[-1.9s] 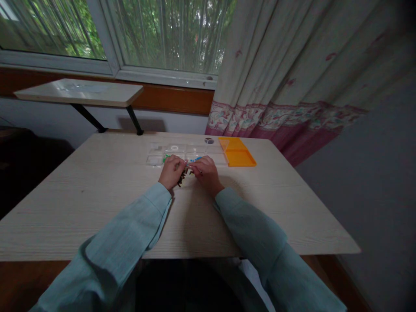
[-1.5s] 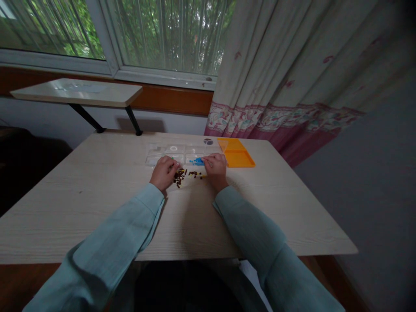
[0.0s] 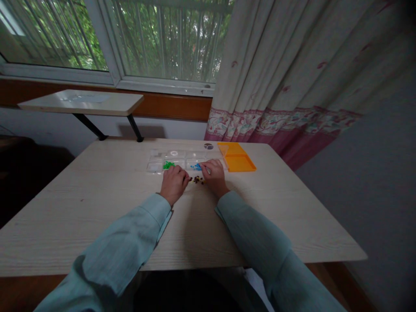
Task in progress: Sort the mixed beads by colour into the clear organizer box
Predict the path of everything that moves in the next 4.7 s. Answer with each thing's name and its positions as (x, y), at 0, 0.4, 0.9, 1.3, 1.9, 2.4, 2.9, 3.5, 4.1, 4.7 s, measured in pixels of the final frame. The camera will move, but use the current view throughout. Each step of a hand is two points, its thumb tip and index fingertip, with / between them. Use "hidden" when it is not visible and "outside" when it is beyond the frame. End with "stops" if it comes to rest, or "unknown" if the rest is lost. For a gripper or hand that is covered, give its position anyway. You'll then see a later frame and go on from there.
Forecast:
dark brown bead: (189, 179) (189, 173) (191, 171) (214, 160) (212, 160) (214, 167) (214, 167) (214, 167) (214, 167) hidden
dark brown bead: hidden hidden hidden hidden hidden hidden hidden (189, 181) (190, 177) (187, 172)
left hand: (190, 178)/(187, 179) (188, 173)/(186, 174) (187, 172)/(187, 172) (184, 172)/(185, 172) (190, 181)/(190, 178) (188, 180)/(190, 179) (187, 179)/(189, 179) (189, 180)/(189, 179) (188, 177)/(187, 178) (184, 171)/(185, 173)
right hand: (201, 165)/(199, 166) (192, 174)/(191, 172) (195, 169)/(195, 170) (218, 159)/(218, 160) (218, 160)/(216, 160) (218, 160)/(216, 160) (218, 160)/(216, 160) (218, 160)/(216, 160) (217, 159)/(215, 160) (190, 174)/(187, 172)

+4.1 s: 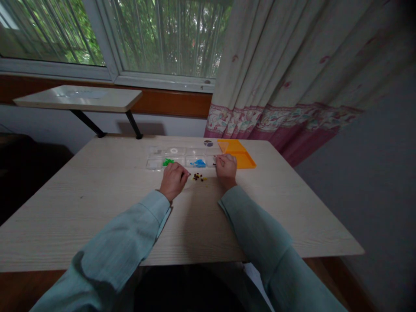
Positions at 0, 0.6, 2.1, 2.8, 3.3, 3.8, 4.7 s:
dark brown bead: (190, 174) (187, 169) (209, 162) stops
dark brown bead: hidden hidden hidden hidden hidden (194, 177) (187, 169)
left hand: (188, 174)/(187, 175) (184, 168)/(185, 171) (196, 181)/(195, 175) (195, 180)/(194, 177) (195, 181)/(194, 178) (195, 177)/(193, 177) (186, 168)/(185, 170)
right hand: (217, 157)/(215, 157) (190, 172)/(188, 169) (215, 158)/(214, 158) (215, 158)/(213, 158) (214, 158)/(212, 158) (214, 158)/(212, 158) (189, 172)/(188, 170)

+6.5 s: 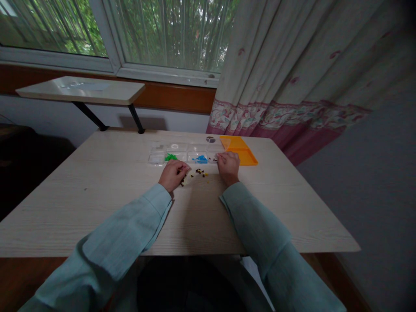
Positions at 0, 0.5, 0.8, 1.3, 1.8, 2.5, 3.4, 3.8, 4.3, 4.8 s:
dark brown bead: (192, 176) (192, 176) (191, 175) (192, 176) (191, 168) (188, 166) (216, 157) hidden hidden hidden
left hand: (189, 168)/(189, 170) (192, 178)/(192, 174) (188, 176)/(191, 174) (192, 176)/(190, 175) (189, 168)/(188, 170) (187, 165)/(187, 168) (187, 165)/(187, 168) (194, 175)/(196, 168) (196, 176)/(197, 172) (196, 176)/(195, 174)
right hand: (219, 155)/(217, 155) (217, 155)/(216, 156) (217, 155)/(215, 155) (216, 155)/(215, 156) (203, 160)/(203, 160) (190, 169)/(189, 168) (219, 155)/(217, 156) (217, 156)/(216, 156) (216, 156)/(215, 157) (212, 157)/(211, 158)

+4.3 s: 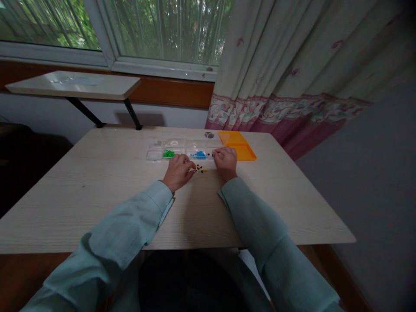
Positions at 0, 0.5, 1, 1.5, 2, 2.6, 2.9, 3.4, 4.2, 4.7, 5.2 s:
dark brown bead: hidden (195, 170) (188, 161) (189, 163) (213, 151) hidden hidden hidden hidden hidden hidden
dark brown bead: hidden hidden hidden hidden (194, 168) (194, 168) (194, 168) (193, 170) (187, 159) (187, 161) (201, 154)
left hand: (195, 171)/(195, 168) (195, 172)/(194, 170) (186, 161)/(186, 163) (186, 161)/(187, 164) (186, 160)/(187, 162) (190, 166)/(191, 164) (194, 171)/(195, 166) (194, 170)/(192, 170) (188, 159)/(185, 155) (187, 160)/(186, 156) (183, 159)/(183, 154)
right hand: (215, 151)/(214, 152) (210, 153)/(209, 154) (194, 163)/(192, 159) (190, 164)/(190, 165) (216, 151)/(215, 152) (216, 151)/(214, 152) (215, 151)/(214, 152) (214, 151)/(213, 153) (191, 163)/(188, 160) (190, 164)/(188, 162) (202, 155)/(201, 155)

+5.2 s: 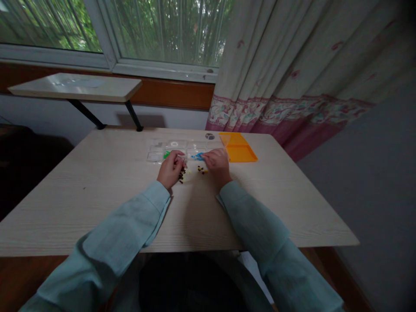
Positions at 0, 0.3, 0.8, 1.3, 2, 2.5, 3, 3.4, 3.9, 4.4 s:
dark brown bead: (202, 155) (213, 153) hidden hidden hidden hidden hidden hidden hidden hidden
dark brown bead: hidden hidden hidden hidden hidden (181, 172) (186, 166) (186, 167) (212, 152) hidden
left hand: (184, 160)/(184, 156) (181, 160)/(183, 156) (182, 161)/(184, 159) (181, 164)/(182, 164) (181, 172)/(178, 170) (184, 171)/(180, 171) (186, 166)/(184, 169) (185, 165)/(184, 170) (177, 161)/(178, 164) (176, 161)/(177, 164)
right hand: (203, 157)/(201, 157) (217, 153)/(216, 153) (217, 154)/(216, 154) (216, 153)/(215, 153) (215, 153)/(214, 153) (214, 154)/(213, 154) (190, 168)/(188, 163) (186, 170)/(186, 168) (214, 153)/(215, 152) (216, 153)/(215, 154)

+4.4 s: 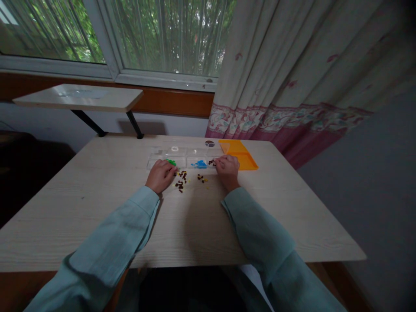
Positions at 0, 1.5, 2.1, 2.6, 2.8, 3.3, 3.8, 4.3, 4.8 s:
dark brown bead: hidden hidden hidden hidden (180, 178) (181, 175) (185, 172) (188, 174) (203, 162)
left hand: (176, 169)/(177, 171) (181, 178)/(180, 177) (181, 179)/(180, 179) (181, 180)/(180, 179) (182, 180)/(181, 179) (182, 177)/(179, 177) (182, 174)/(181, 176) stops
right hand: (216, 159)/(215, 161) (212, 161)/(211, 164) (212, 161)/(211, 164) (209, 162)/(208, 165) (209, 162)/(208, 165) (204, 165)/(204, 167) (189, 179)/(187, 173) (189, 177)/(186, 176) (205, 163)/(204, 164)

